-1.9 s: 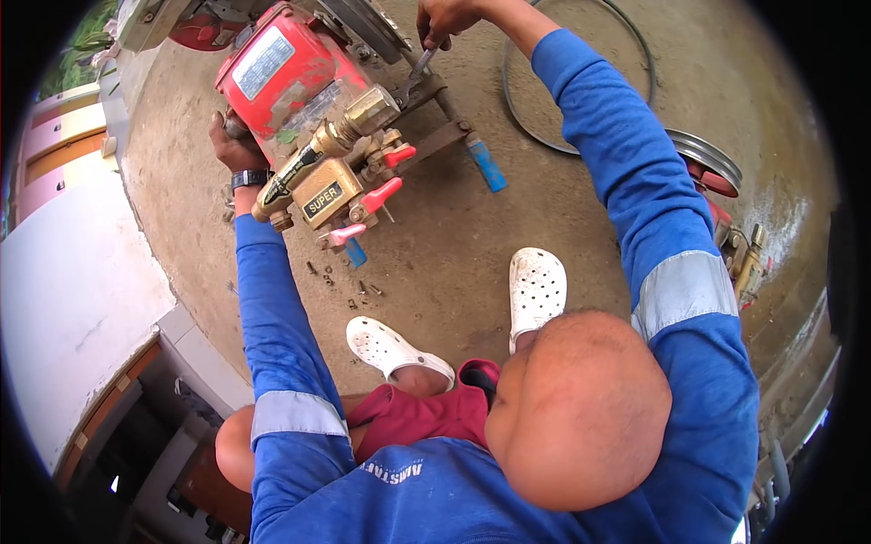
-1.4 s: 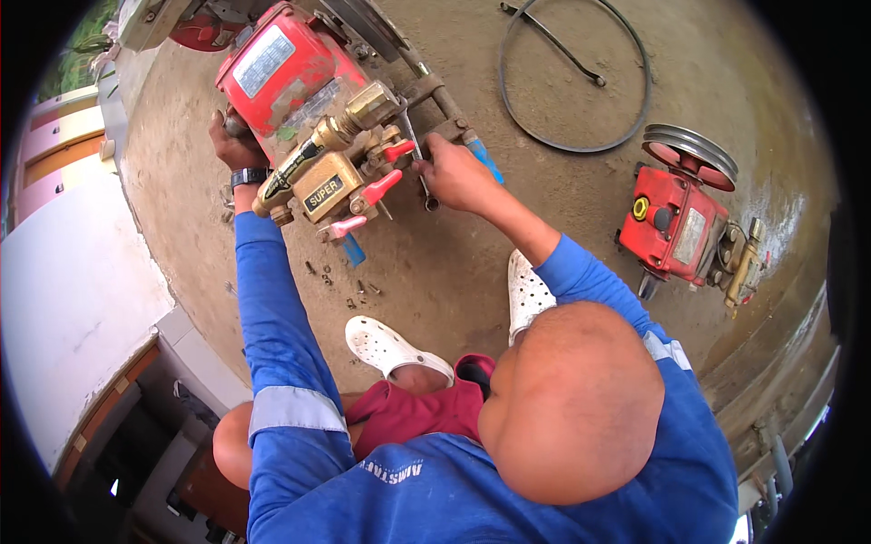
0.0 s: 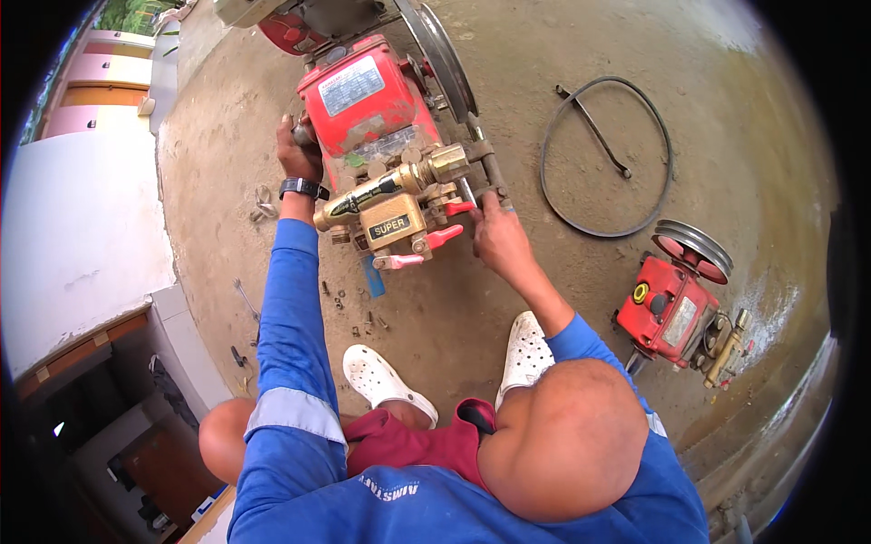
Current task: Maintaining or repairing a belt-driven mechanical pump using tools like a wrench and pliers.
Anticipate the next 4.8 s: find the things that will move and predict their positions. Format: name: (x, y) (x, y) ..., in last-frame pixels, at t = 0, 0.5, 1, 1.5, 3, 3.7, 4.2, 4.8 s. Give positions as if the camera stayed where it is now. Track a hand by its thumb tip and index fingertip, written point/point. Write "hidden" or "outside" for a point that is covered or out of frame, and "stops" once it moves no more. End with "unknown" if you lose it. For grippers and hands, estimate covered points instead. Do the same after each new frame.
silver combination wrench: (471, 199) (498, 162) (473, 128) (466, 201) (479, 187) (489, 153) (473, 125) (476, 136)
right hand: (476, 209)/(485, 205) (523, 160)/(518, 158) (486, 109)/(483, 111) (465, 215)/(475, 214) (494, 209)/(501, 202) (509, 146)/(511, 147) (485, 112)/(487, 110) (491, 129)/(495, 119)

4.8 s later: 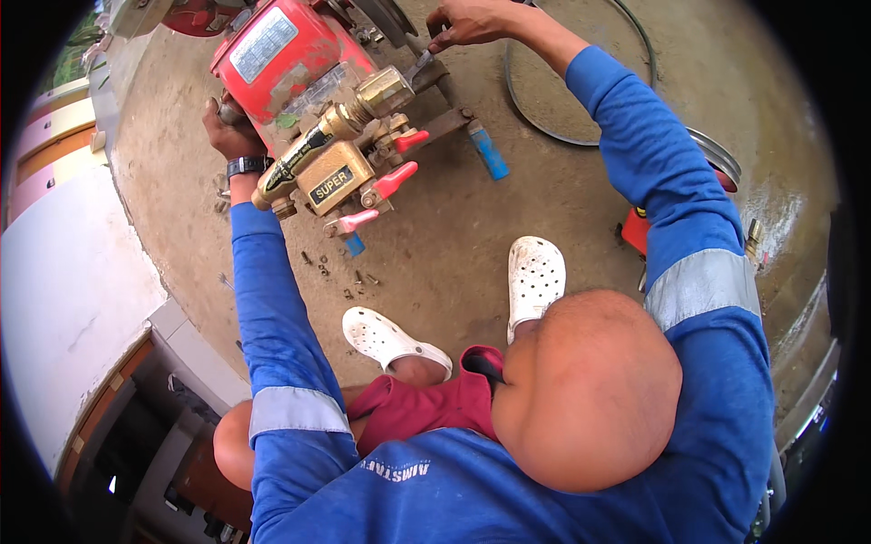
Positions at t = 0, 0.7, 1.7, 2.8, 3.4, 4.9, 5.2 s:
silver combination wrench: (425, 58) (438, 104) (423, 52) (450, 90) (535, 197) (290, 144) (297, 193)
left hand: (205, 102)/(228, 88) (203, 101)/(226, 88) (205, 102)/(227, 88) (208, 95)/(229, 83) (230, 78)/(261, 89) (242, 69)/(271, 86) (232, 73)/(263, 90)
right hand: (440, 47)/(443, 36) (451, 106)/(477, 110) (441, 43)/(445, 37) (458, 91)/(487, 90) (553, 179)/(571, 180) (279, 139)/(276, 138) (291, 192)/(289, 195)

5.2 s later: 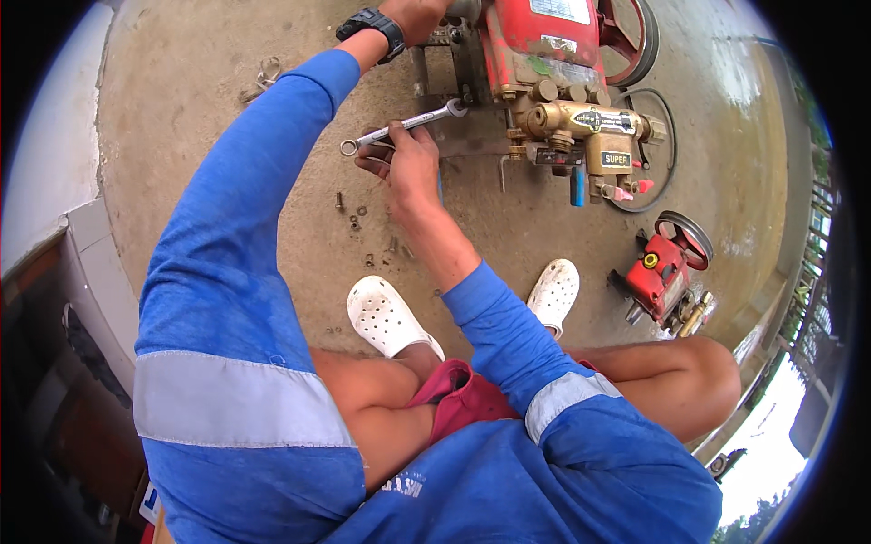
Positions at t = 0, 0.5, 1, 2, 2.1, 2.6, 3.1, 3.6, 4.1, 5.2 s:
silver combination wrench: (403, 126) (415, 131) (417, 80) (414, 133) (417, 130) (417, 88) (413, 122) (418, 128) (414, 125) (423, 132)
right hand: (398, 121)/(389, 123) (412, 127)/(403, 129) (410, 66)/(399, 66) (408, 129)/(396, 132) (410, 127)/(398, 130) (404, 73)/(393, 73) (408, 117)/(396, 119) (412, 126)/(398, 126) (408, 121)/(394, 121) (415, 131)/(401, 131)

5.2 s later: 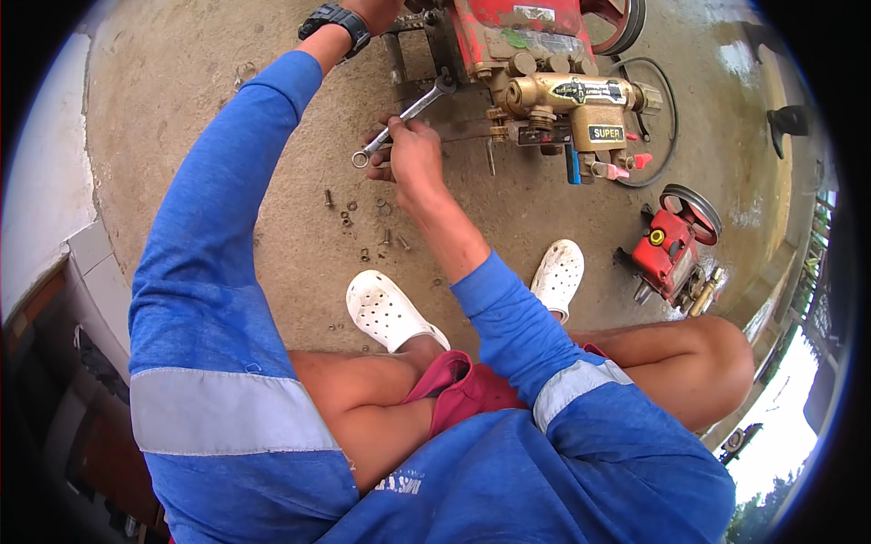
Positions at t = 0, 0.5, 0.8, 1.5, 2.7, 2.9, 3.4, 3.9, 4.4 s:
silver combination wrench: (404, 118) (394, 112) (396, 64) (398, 118) (397, 121) (401, 121) (405, 121) (393, 65) (397, 123)
right hand: (395, 118)/(382, 120) (386, 107)/(372, 112) (378, 50)/(363, 49) (391, 115)/(374, 122) (390, 117)/(373, 126) (392, 118)/(374, 127) (399, 117)/(381, 128) (375, 47)/(358, 47) (390, 122)/(372, 130)

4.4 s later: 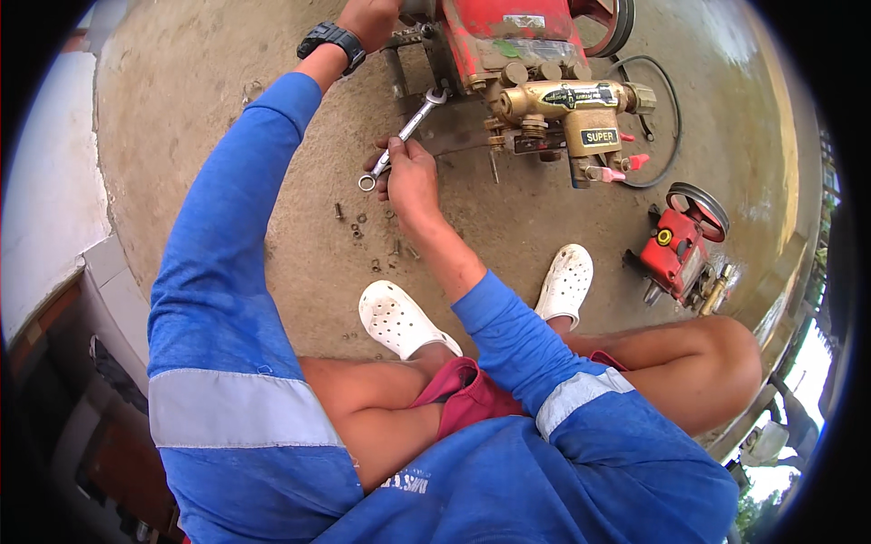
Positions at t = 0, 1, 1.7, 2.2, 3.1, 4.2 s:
silver combination wrench: (403, 136) (387, 103) (406, 136) (419, 136) (416, 130) (391, 170)
left hand: outside/(412, 9) outside/(398, 14) outside/(415, 9) outside/(414, 7) outside/(402, 14) (436, 6)/outside
right hand: (395, 135)/(379, 143) (378, 94)/(358, 99) (396, 134)/(381, 145) (413, 135)/(394, 148) (405, 125)/(387, 135) (372, 185)/(356, 190)

